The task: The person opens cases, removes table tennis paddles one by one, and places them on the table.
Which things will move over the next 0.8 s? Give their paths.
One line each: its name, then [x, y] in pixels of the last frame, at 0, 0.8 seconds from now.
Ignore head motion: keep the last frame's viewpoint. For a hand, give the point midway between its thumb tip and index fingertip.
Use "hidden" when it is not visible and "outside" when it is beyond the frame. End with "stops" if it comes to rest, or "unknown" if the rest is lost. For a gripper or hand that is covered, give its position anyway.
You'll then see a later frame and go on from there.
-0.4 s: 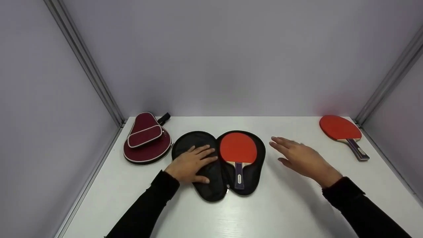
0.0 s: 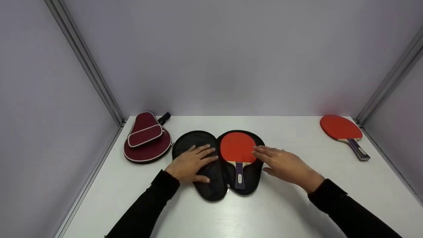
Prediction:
right hand: [260, 160] [240, 175]

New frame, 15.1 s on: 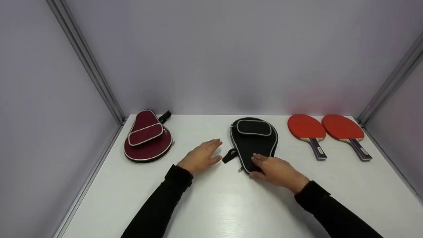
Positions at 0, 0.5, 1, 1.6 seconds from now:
black paddle case with white trim: [254, 143] [264, 137] stops
left hand: [222, 149] [215, 143] [193, 134] [161, 130]
right hand: [252, 165] [258, 157] unknown

